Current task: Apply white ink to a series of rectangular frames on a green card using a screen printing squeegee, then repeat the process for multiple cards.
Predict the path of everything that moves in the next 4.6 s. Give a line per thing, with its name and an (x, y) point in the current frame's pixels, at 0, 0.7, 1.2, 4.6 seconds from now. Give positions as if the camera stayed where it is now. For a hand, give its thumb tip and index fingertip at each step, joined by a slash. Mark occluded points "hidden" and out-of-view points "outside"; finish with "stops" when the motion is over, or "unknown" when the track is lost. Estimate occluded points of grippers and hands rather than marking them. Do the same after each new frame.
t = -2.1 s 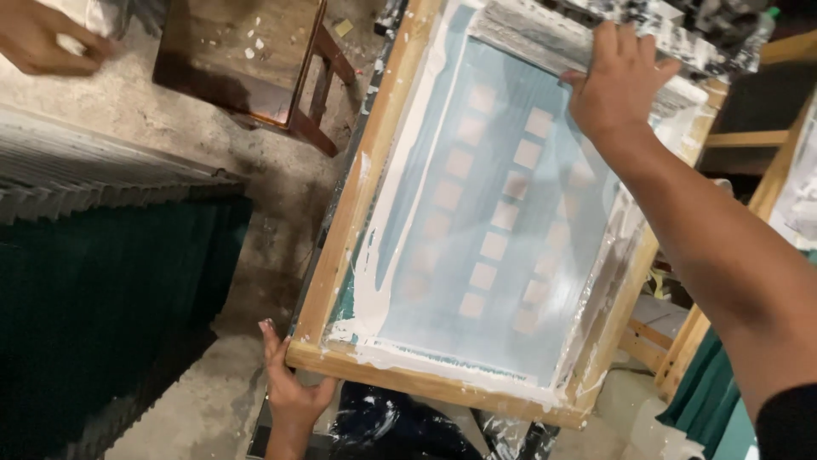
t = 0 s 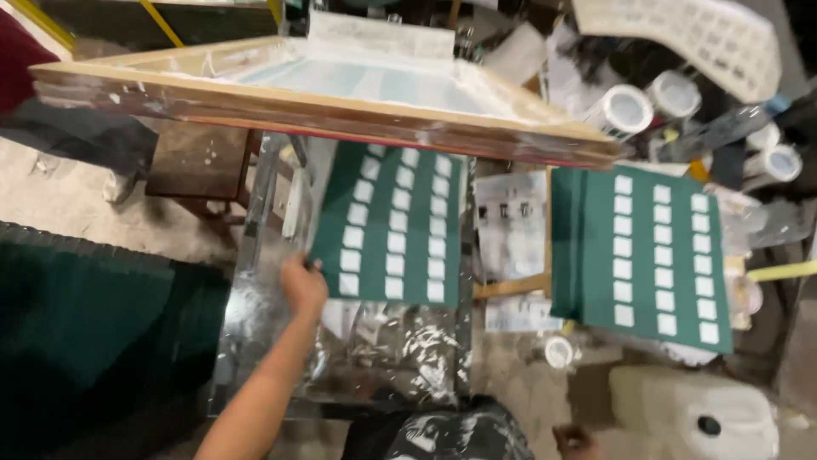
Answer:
wooden screen printing frame: (357, 87) (357, 87) (357, 87) (338, 74)
green card with white squares: (393, 224) (370, 235) (354, 243) (329, 171)
left hand: (319, 263)/(313, 256) (423, 254)/(408, 228) (443, 258)/(432, 210) (141, 119)/(64, 81)

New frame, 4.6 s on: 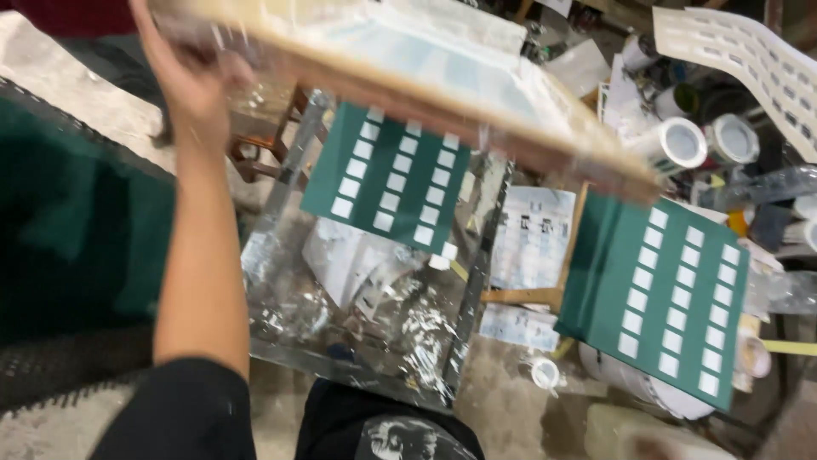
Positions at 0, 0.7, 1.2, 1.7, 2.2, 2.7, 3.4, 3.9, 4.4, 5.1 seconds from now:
wooden screen printing frame: (421, 70) (418, 155) (410, 139) (407, 141) (406, 146) (407, 152) (409, 153) (433, 205) (427, 213) (391, 173)
ink-covered squeegee: (447, 23) (433, 17) (426, 13) (389, 97) (358, 212) (404, 141) (449, 44) (456, 57) (449, 107) (395, 250)
left hand: (230, 59)/outside (308, 273)/(265, 229) (297, 266)/(261, 228) (298, 259)/(261, 223) (305, 257)/(258, 216) (303, 262)/(261, 218) (296, 276)/(259, 242) (285, 322)/(279, 294) (297, 313)/(280, 283) (287, 284)/(241, 236)
right hand: (672, 425)/(682, 429) (462, 83)/(471, 43) (470, 76)/(469, 63) (436, 153)/(438, 139) (417, 259)/(406, 236) (440, 173)/(439, 164) (474, 80)/(475, 64) (469, 86)/(470, 72) (455, 128)/(457, 113) (420, 265)/(419, 245)

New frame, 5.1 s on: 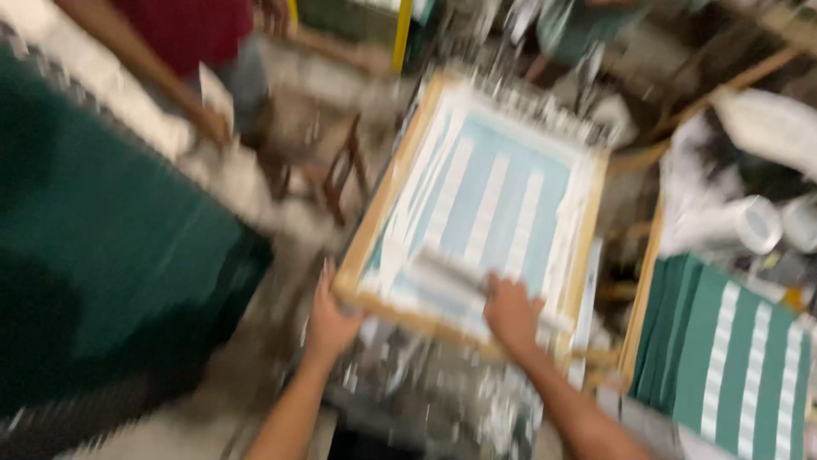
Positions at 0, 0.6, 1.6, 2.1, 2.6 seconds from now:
ink-covered squeegee: (485, 287) (465, 296) (525, 137) (525, 128) (530, 87)
right hand: (495, 297)/(493, 276) (452, 309)/(464, 284) (503, 149)/(516, 132) (507, 138)/(523, 115) (504, 118)/(506, 105)

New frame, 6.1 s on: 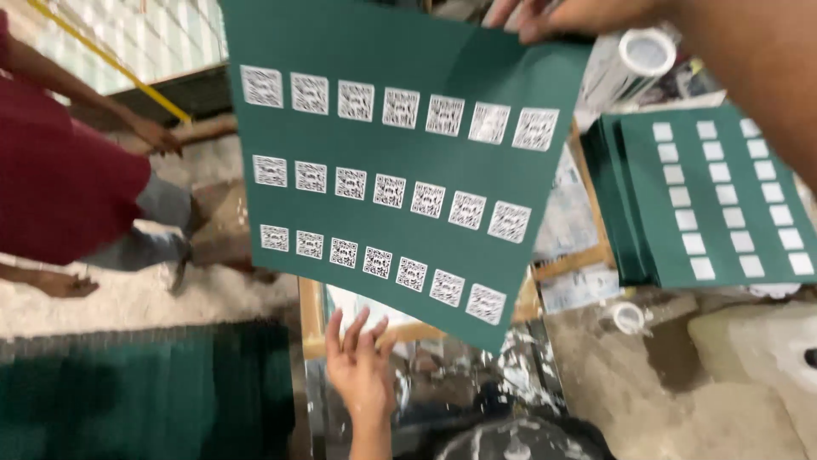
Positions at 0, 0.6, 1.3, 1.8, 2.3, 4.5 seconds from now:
wooden screen printing frame: (415, 319) (415, 319) (415, 319) (404, 196) (410, 214) (453, 171)
green card with white squares: (717, 198) (717, 198) (717, 198) (717, 198) (717, 198) (540, 266)
green card with QR codes: (396, 172) (368, 65) (290, 16) hidden hidden hidden
left hand: (364, 334)/(338, 312) (421, 288)/(417, 296) (365, 376)/(357, 379) (362, 338)/(309, 323) (356, 353)/(314, 340) (445, 297)/(427, 291)
right hand: (525, 36)/(507, 36) (484, 61)/(476, 42) (365, 28)/(352, 18) (517, 274)/(539, 243) (540, 275)/(571, 246) (654, 376)/(655, 369)

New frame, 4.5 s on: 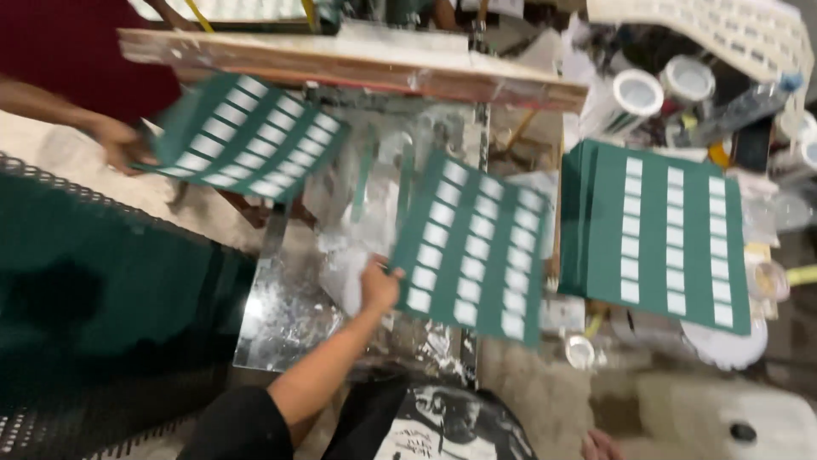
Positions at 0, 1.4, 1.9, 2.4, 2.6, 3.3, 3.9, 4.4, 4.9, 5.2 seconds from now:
wooden screen printing frame: (364, 61) (364, 61) (364, 61) (364, 61) (459, 118) (382, 157) (373, 147) stops
ink-covered squeegee: (410, 90) (410, 90) (410, 90) (410, 90) (410, 90) (410, 90) (410, 90) (421, 88) (424, 91) (413, 131)
green card with white squares: (475, 249) (379, 217) (386, 202) (385, 175) (385, 175) hidden hidden hidden hidden hidden
left hand: (399, 272)/(386, 263) (459, 255)/(462, 199) (448, 258)/(460, 191) (408, 227)/(394, 171) (248, 133)/(244, 108) (316, 280)/(273, 249) (316, 275)/(278, 254) (312, 278)/(278, 259) (306, 275)/(274, 257) (306, 276)/(272, 252)
right hand: (577, 433)/(582, 430) outside unknown

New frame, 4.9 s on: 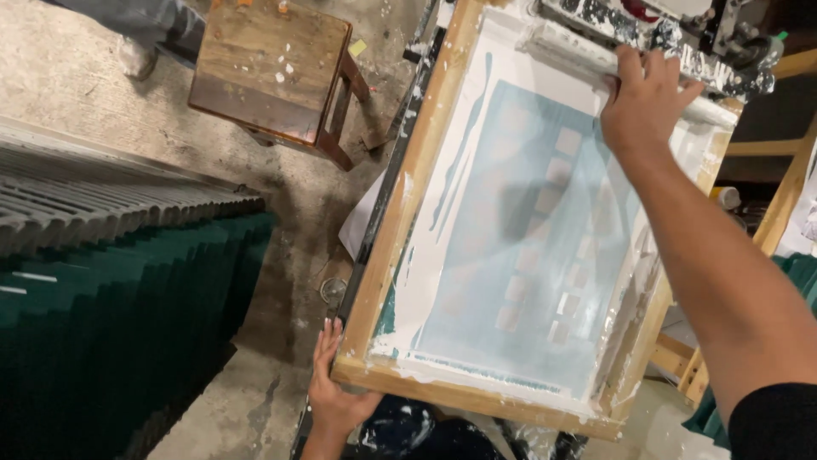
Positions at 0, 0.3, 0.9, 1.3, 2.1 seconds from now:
wooden screen printing frame: (536, 217) (533, 233) (542, 260) (534, 264) (537, 205)
ink-covered squeegee: (628, 79) (586, 169) (520, 336) (514, 318) (635, 84)
left hand: (385, 369)/(339, 335) (383, 364)/(336, 330) (393, 334)/(316, 293) (391, 334)/(310, 294) (366, 353)/(314, 327)
right hand: (620, 80)/(623, 62) (573, 172)/(578, 147) (505, 331)/(510, 309) (491, 322)/(512, 301) (609, 91)/(622, 51)

